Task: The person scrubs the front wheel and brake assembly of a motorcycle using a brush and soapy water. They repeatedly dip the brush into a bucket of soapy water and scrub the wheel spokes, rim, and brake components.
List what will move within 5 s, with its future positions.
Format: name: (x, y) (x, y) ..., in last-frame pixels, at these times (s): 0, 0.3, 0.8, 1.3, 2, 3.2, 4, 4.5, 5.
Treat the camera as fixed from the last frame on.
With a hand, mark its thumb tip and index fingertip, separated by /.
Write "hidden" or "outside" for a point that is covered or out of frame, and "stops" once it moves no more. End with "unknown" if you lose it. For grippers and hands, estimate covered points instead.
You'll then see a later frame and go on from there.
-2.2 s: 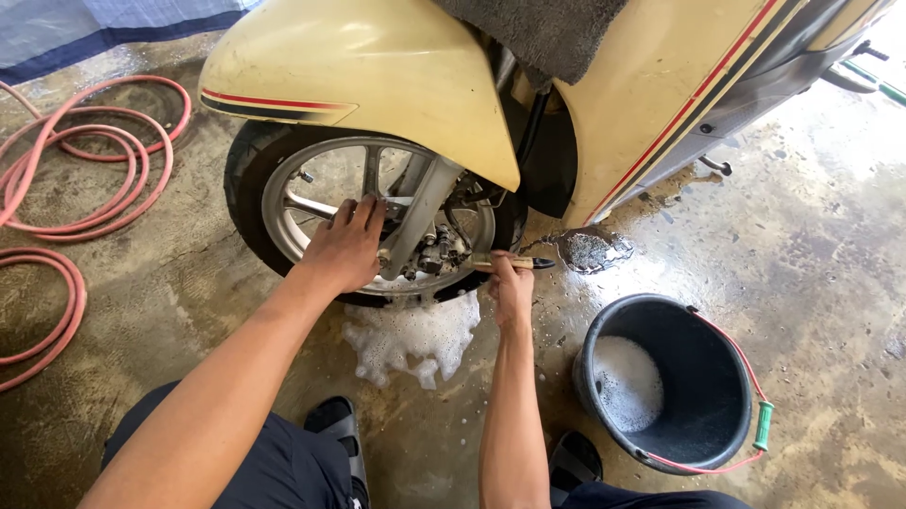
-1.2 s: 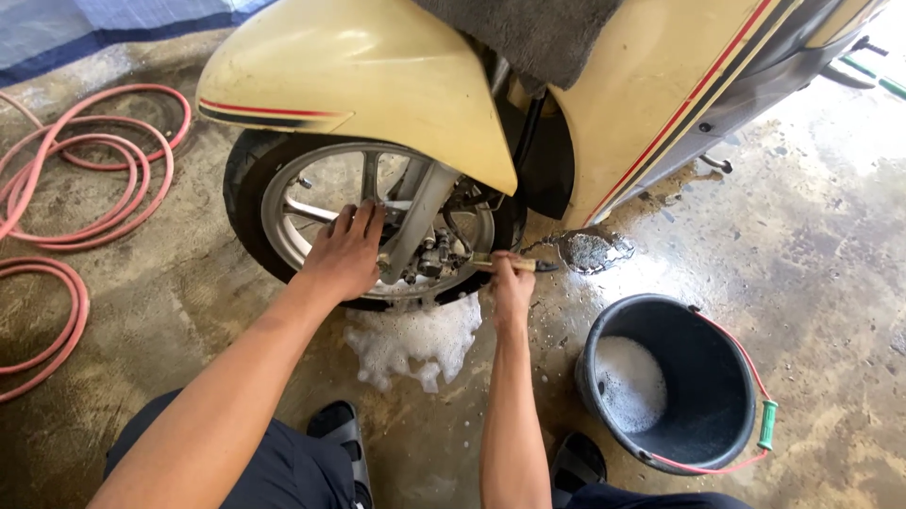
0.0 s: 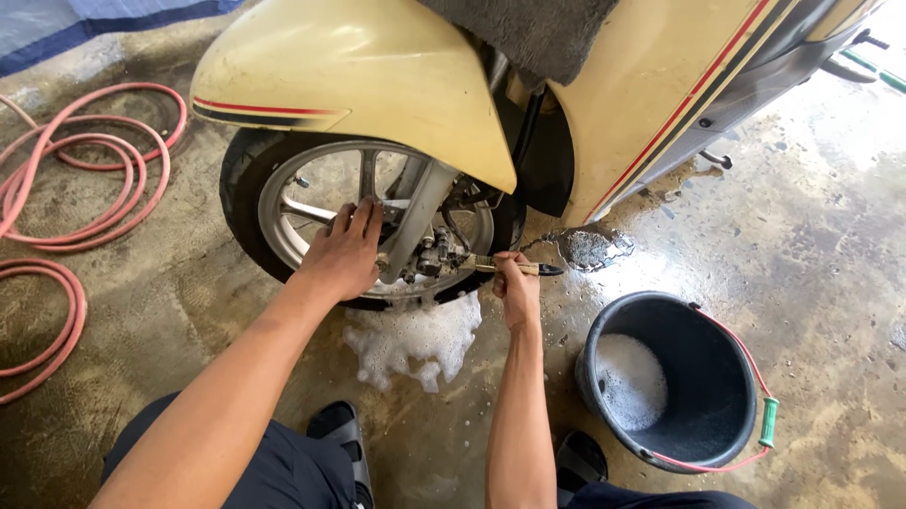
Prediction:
right hand: (497, 258)/(499, 257) (493, 255)/(497, 257) (494, 258)/(497, 259) (491, 259)/(492, 256) (488, 246)/(488, 249) (492, 246)/(490, 246) (480, 247)/(480, 244) (485, 253)/(487, 250) (485, 256)/(485, 250)

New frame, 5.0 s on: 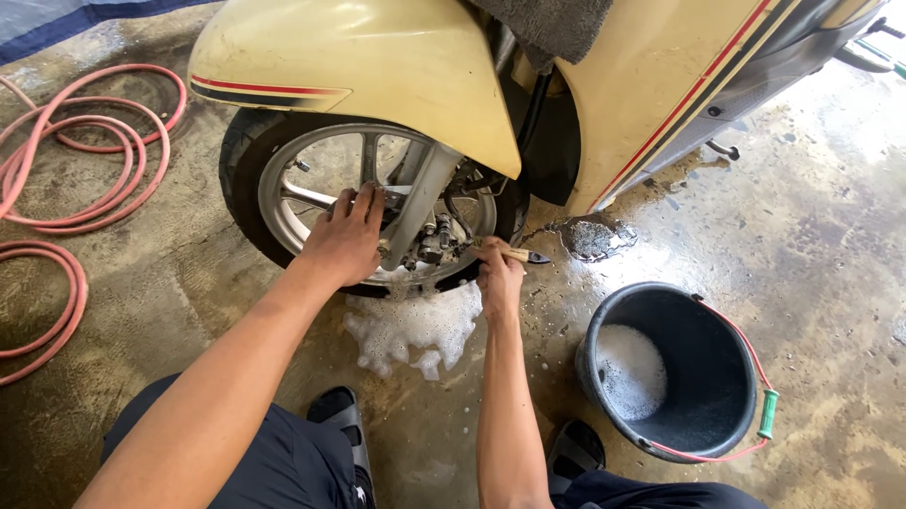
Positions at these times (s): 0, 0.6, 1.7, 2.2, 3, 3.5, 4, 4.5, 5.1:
wooden-handled paintbrush with black tip: (505, 252) (509, 252) (514, 248) (505, 256) (547, 262) (656, 329) (636, 363) (633, 355) (643, 301)
left hand: (371, 252)/(378, 193) (371, 248)/(377, 193) (373, 250)/(377, 192) (379, 249)/(375, 189) (433, 272)/(458, 214) (525, 302)/(563, 251) (571, 341)/(596, 317) (559, 329)/(581, 310) (499, 306)/(525, 266)
right hand: (488, 244)/(489, 238) (495, 246)/(497, 244) (501, 238)/(492, 241) (485, 244)/(483, 242) (527, 263)/(532, 254) (637, 325)/(639, 314) (625, 359)/(627, 365) (627, 346)/(628, 343) (637, 292)/(635, 283)

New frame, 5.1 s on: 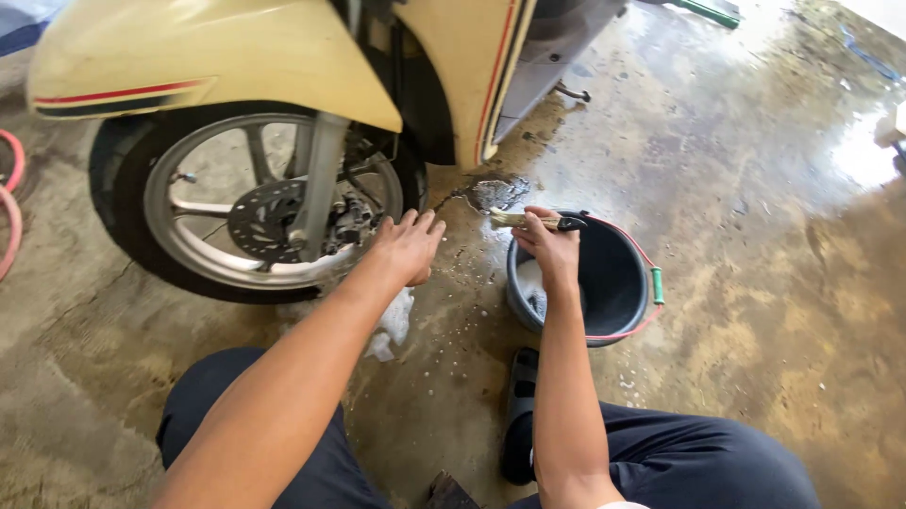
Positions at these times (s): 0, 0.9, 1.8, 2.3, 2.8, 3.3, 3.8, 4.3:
wooden-handled paintbrush with black tip: (537, 222) (438, 213) (438, 210) (438, 216) (441, 219) (431, 219) (430, 222) (416, 231)
left hand: (422, 267)/(436, 225) (290, 247)/(281, 184) (335, 234)/(296, 187) (320, 227)/(287, 182) (307, 236)/(258, 184) (298, 260)/(251, 197) (319, 223)/(253, 194) (305, 226)/(250, 197)
right hand: (528, 215)/(527, 210) (437, 204)/(438, 206) (436, 203)/(435, 205) (439, 209)/(438, 210) (440, 212)/(441, 211) (426, 213)/(428, 213) (426, 215)/(426, 216) (416, 227)/(417, 225)

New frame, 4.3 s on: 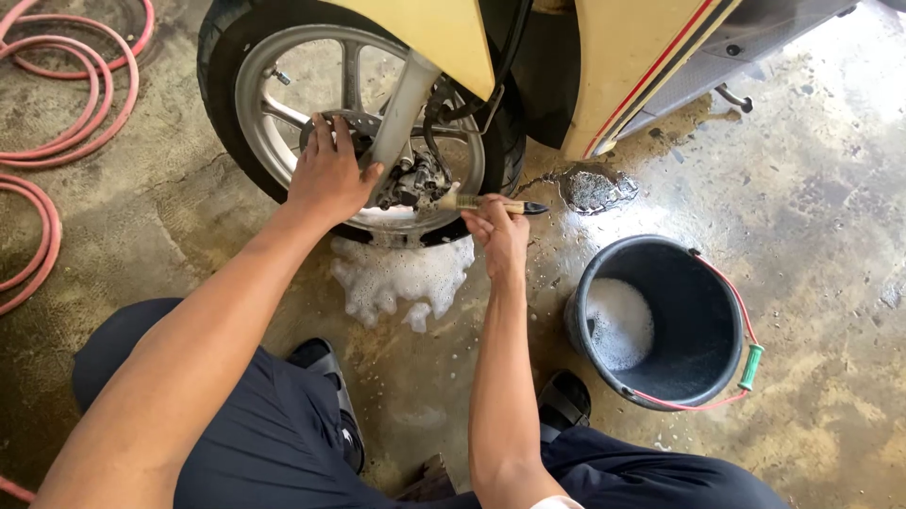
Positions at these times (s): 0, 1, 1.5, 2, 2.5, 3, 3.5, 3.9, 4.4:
wooden-handled paintbrush with black tip: (490, 205) (495, 207) (506, 195) (505, 195) (504, 200) (494, 210) (497, 201) (496, 209) (494, 212)
left hand: (381, 166)/(335, 119) (378, 173)/(343, 114) (379, 173)/(355, 107) stops
right hand: (491, 200)/(493, 198) (489, 202)/(493, 199) (491, 196)/(497, 186) (484, 194)/(482, 182) (484, 195)/(479, 189) (481, 208)/(480, 198) (485, 190)/(484, 182) (481, 203)/(478, 192) (487, 207)/(487, 196)

